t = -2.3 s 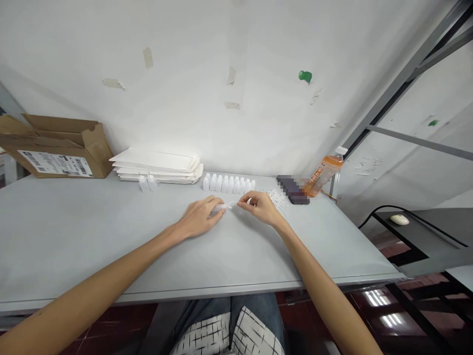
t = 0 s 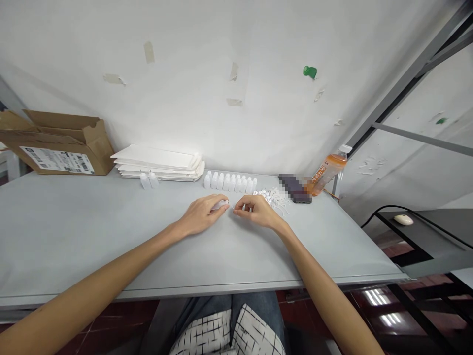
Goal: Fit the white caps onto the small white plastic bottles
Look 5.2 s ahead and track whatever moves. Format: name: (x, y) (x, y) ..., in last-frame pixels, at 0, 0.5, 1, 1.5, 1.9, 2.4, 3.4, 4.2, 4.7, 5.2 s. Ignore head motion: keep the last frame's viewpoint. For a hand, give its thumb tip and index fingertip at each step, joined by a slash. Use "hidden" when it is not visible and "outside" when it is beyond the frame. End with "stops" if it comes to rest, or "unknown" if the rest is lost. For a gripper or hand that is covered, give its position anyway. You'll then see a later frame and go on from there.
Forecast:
left hand: (227, 205)/(228, 204) (226, 207)/(225, 207) (227, 207)/(229, 207) (226, 207)/(226, 209) (226, 207)/(225, 212) (223, 200)/(221, 204) (226, 200)/(225, 205) (223, 199)/(219, 204) (221, 197)/(221, 203) (225, 197)/(218, 203)
right hand: (236, 211)/(236, 214) (237, 209)/(238, 212) (237, 209)/(238, 212) (238, 207)/(239, 211) (240, 201)/(240, 204) (247, 189)/(242, 188) (264, 204)/(272, 213) (257, 206)/(261, 215) (250, 209)/(253, 216) (247, 214)/(243, 214)

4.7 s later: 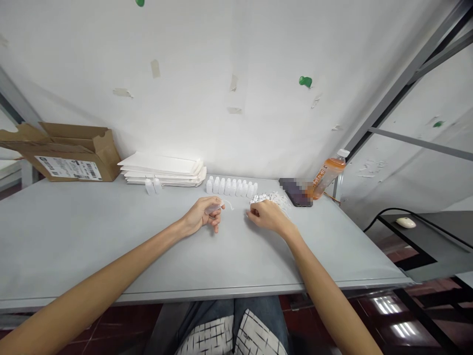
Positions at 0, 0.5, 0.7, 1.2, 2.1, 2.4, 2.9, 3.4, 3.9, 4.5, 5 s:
small white plastic bottle: (214, 208) (216, 208) (217, 208) (221, 211) (224, 213) (221, 213) (221, 212) (221, 214) (222, 214) (223, 217) (224, 218)
white nozzle cap: hidden (244, 214) (236, 216) (234, 211) (232, 212) (231, 213) (230, 213) (229, 214) (231, 214) stops
left hand: (222, 202)/(222, 207) (226, 202)/(219, 207) (228, 205)/(224, 207) (234, 211)/(229, 213) (226, 212)/(229, 207) (224, 211)/(228, 207) (231, 216)/(232, 212) (231, 214)/(228, 214) (230, 215)/(227, 216) (231, 218)/(228, 217) (229, 222)/(229, 218)
right hand: (251, 213)/(254, 220) (248, 218)/(244, 218) (238, 218)/(237, 220) (232, 214)/(230, 211) (233, 216)/(230, 214) (232, 216)/(228, 215) (232, 211)/(236, 220) (232, 214)/(230, 215) (231, 216)/(230, 218) (232, 214)/(233, 223) (231, 214)/(234, 225)

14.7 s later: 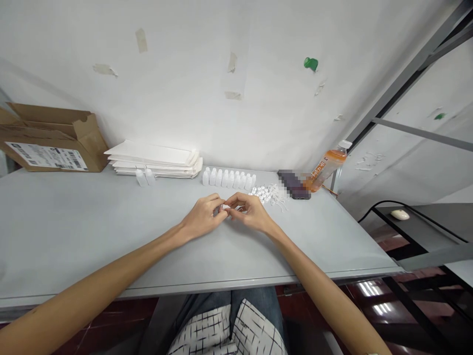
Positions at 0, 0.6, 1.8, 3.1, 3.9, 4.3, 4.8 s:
small white plastic bottle: (217, 210) (220, 206) (222, 206) (211, 196) stops
white nozzle cap: (225, 207) (227, 203) hidden (219, 193) (218, 191) stops
left hand: (221, 208)/(225, 215) (224, 206)/(231, 205) (228, 209)/(234, 203) (218, 197)/(219, 191) stops
right hand: (225, 210)/(226, 208) (228, 206)/(227, 204) (233, 198)/(235, 210) (220, 185)/(230, 202) (227, 183)/(228, 177) (231, 179)/(230, 172) (229, 182)/(226, 174)

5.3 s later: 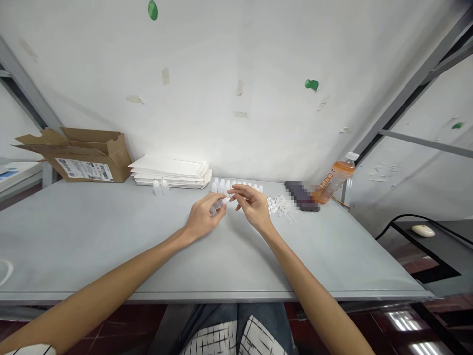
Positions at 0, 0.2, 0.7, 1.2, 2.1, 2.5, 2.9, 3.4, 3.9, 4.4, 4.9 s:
small white plastic bottle: (219, 204) (219, 204) (218, 204) (216, 202) (217, 204) (217, 204) (217, 203) (217, 204) (214, 202) (187, 180) (177, 185)
white nozzle cap: (226, 200) (226, 200) (226, 199) (224, 198) (224, 199) (223, 199) (224, 200) (223, 200) (221, 197) (195, 177) (183, 183)
left hand: (224, 205)/(227, 200) (224, 206)/(227, 200) (226, 205)/(227, 201) (224, 202)/(226, 202) (226, 202)/(228, 203) (226, 202)/(228, 203) (226, 203)/(228, 204) (226, 203)/(228, 204) (222, 199)/(225, 200) (199, 178)/(197, 176) (186, 186)/(181, 185)
right hand: (236, 194)/(231, 187) (236, 194)/(231, 188) (238, 190)/(241, 189) (232, 195)/(232, 195) (232, 194)/(232, 195) (233, 194)/(232, 195) (232, 193)/(232, 195) (231, 195)/(231, 197) (233, 192)/(233, 193) (238, 190)/(235, 191) (234, 193)/(230, 198)

